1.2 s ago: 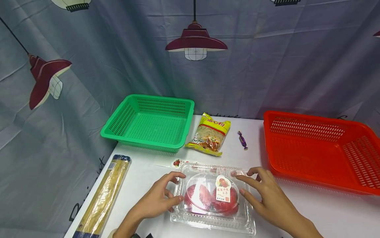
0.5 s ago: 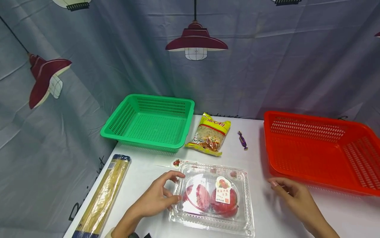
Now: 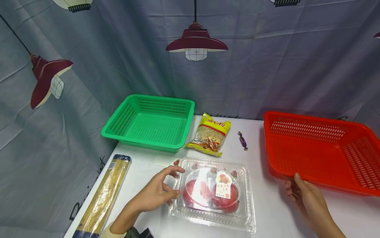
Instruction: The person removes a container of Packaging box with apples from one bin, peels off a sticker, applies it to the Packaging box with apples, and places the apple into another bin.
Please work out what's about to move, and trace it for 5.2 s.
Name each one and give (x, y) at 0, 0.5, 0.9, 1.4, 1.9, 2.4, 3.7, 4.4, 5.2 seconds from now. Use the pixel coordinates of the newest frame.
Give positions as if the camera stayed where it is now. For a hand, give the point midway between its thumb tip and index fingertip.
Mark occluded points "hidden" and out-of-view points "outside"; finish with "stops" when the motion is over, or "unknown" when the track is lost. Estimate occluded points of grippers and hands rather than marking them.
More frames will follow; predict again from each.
clear plastic box of apples: (213, 194) (218, 187) (227, 176) (234, 165) (240, 158) (253, 150) (293, 145) (310, 146) (323, 145)
left hand: (186, 182) (190, 173) (196, 164) (203, 153) (209, 146) (221, 137) (260, 131) (279, 131) (295, 131)

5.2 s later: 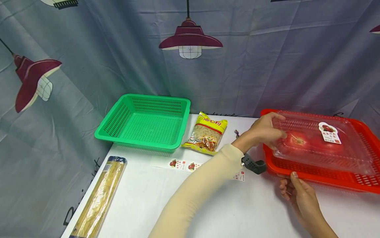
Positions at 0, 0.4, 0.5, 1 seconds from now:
clear plastic box of apples: (319, 142) (326, 145) (327, 147) hidden
left hand: (292, 128) (300, 132) (301, 133) unknown

